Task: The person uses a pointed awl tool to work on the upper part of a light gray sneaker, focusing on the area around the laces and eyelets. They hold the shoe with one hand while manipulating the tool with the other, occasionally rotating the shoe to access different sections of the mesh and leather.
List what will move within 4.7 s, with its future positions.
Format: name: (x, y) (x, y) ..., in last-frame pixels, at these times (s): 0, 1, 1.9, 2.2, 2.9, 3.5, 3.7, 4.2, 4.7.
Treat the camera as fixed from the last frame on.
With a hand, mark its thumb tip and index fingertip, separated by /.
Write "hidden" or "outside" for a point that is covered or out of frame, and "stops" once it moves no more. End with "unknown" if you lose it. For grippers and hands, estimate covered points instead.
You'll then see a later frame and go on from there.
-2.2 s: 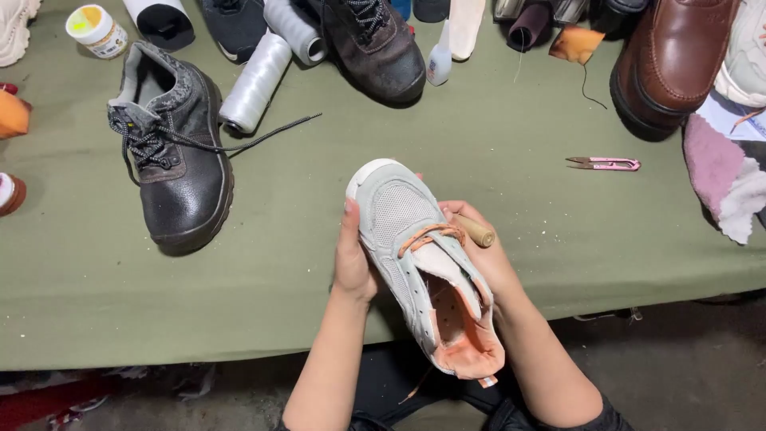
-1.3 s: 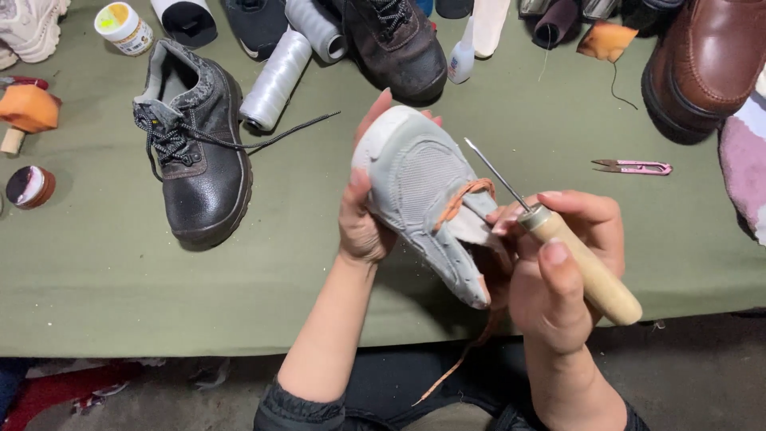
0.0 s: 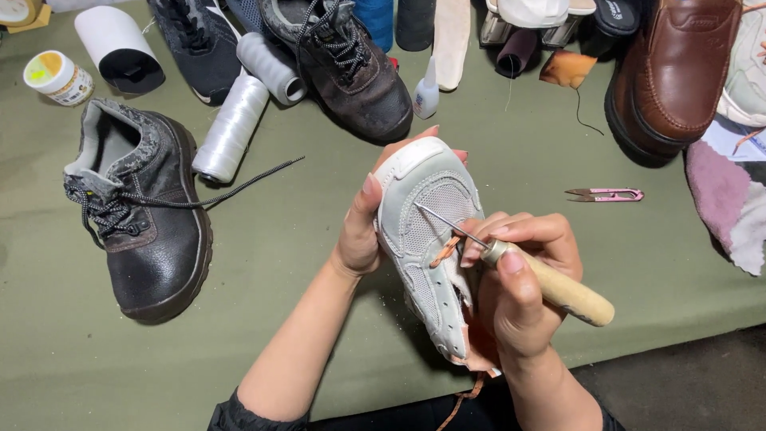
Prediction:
awl with wooden handle: (524, 266) (517, 261) (515, 257) (516, 268) (521, 292) (517, 302) (517, 302) (515, 298) (519, 296)
right hand: (504, 255)/(504, 241) (503, 245)/(495, 242) (503, 241)/(496, 236) (501, 248)/(487, 248) (506, 271)/(503, 268) (501, 279)/(496, 278) (503, 277)/(495, 276) (498, 275)/(489, 272) (506, 273)/(503, 272)

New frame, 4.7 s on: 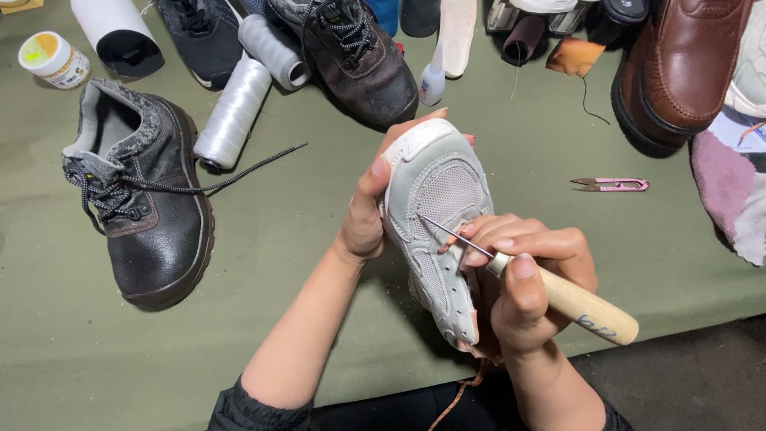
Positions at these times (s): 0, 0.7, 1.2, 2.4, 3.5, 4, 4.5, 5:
light gray sneaker with orange lace: (438, 229) (439, 228) (438, 229) (438, 231) (437, 231) (436, 232) (419, 207) (383, 165)
awl with wooden handle: (531, 280) (533, 285) (531, 283) (534, 278) (533, 265) (533, 268) (547, 193) (467, 167)
left hand: (387, 163)/(442, 117) (386, 162)/(441, 118) (386, 166)/(441, 119) (387, 164)/(443, 119) (386, 164)/(441, 119) (385, 164)/(440, 118) (362, 143)/(418, 103) (316, 107)/(379, 68)
right hand: (519, 257)/(515, 257) (519, 261)/(511, 260) (518, 259)/(512, 260) (521, 259)/(515, 253) (517, 237)/(505, 249) (514, 240)/(506, 251) (542, 173)/(524, 174) (463, 148)/(456, 151)

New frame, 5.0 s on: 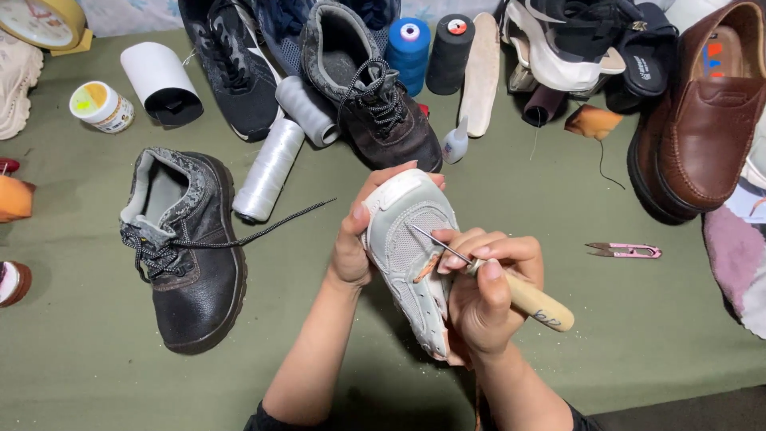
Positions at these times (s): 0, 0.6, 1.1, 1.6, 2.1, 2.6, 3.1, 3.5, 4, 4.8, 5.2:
awl with wooden handle: (496, 279) (473, 282) (469, 281) (470, 279) (479, 273) (476, 279) (472, 280) (475, 271) (472, 281) (486, 271) (465, 290)
right hand: (493, 264)/(485, 260) (459, 272)/(463, 263) (455, 271)/(458, 260) (457, 267)/(458, 259) (468, 264)/(467, 253) (463, 270)/(463, 261) (464, 269)/(461, 262) (472, 260)/(461, 256) (464, 264)/(453, 265) (483, 257)/(478, 249) (451, 283)/(453, 267)

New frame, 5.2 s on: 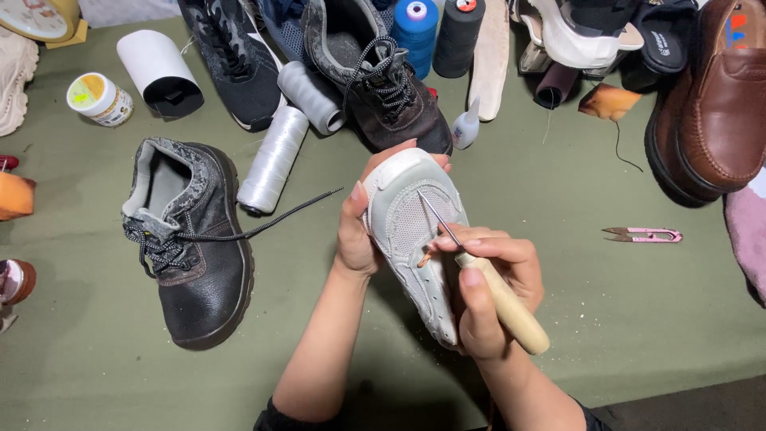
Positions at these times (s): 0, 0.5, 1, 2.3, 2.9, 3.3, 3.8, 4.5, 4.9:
awl with wooden handle: (486, 277) (472, 274) (468, 282) (460, 290) (469, 284) (457, 289) (446, 302) (454, 294) (458, 295)
right hand: (470, 270)/(473, 253) (472, 280)/(458, 250) (465, 287)/(456, 260) (458, 300)/(447, 269) (467, 290)/(459, 262) (452, 296)/(446, 265) (439, 308)/(429, 279) (453, 302)/(441, 271) (459, 303)/(443, 277)

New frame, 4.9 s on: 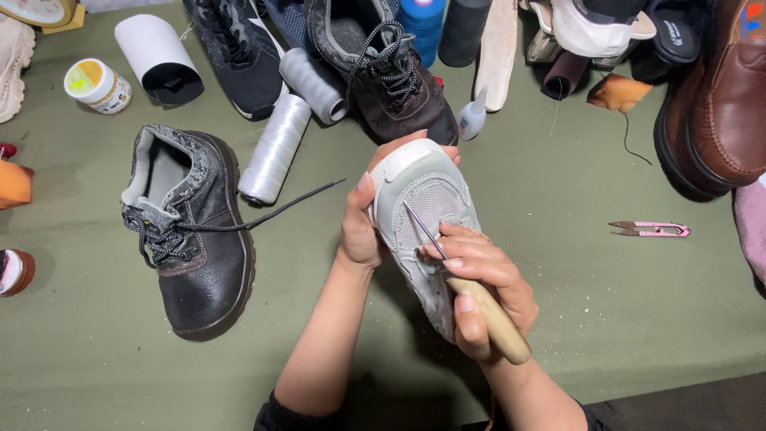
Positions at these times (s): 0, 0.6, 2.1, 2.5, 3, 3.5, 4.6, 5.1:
awl with wooden handle: (467, 289) (496, 256) (497, 269) stops
right hand: (467, 296)/(451, 269) (507, 256)/(486, 238) (501, 272)/(486, 252) (507, 273)/(492, 253) (499, 274)/(484, 254) (499, 273)/(485, 255) (496, 266)/(476, 255) (504, 262)/(480, 251)

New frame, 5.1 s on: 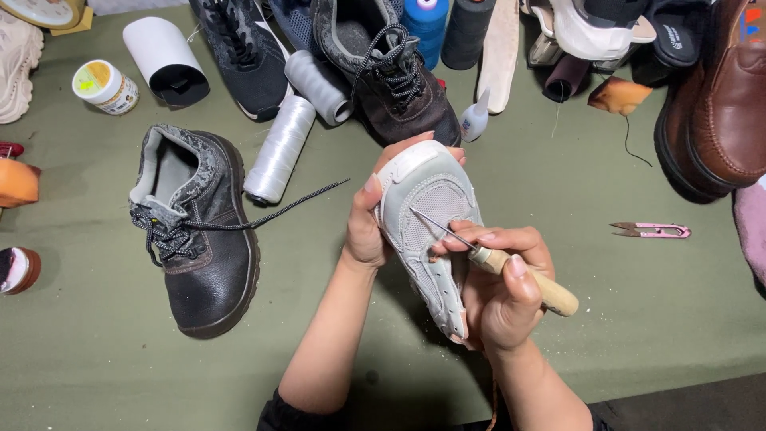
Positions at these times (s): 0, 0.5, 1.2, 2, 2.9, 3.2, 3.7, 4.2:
awl with wooden handle: (499, 263) (499, 260) (500, 258) (506, 267) (519, 283) (519, 287) (525, 289) (524, 290)
right hand: (507, 260)/(483, 249) (505, 256)/(482, 244) (508, 253)/(485, 241) (510, 255)/(482, 253) (520, 272)/(489, 267) (517, 278)/(487, 264) stops

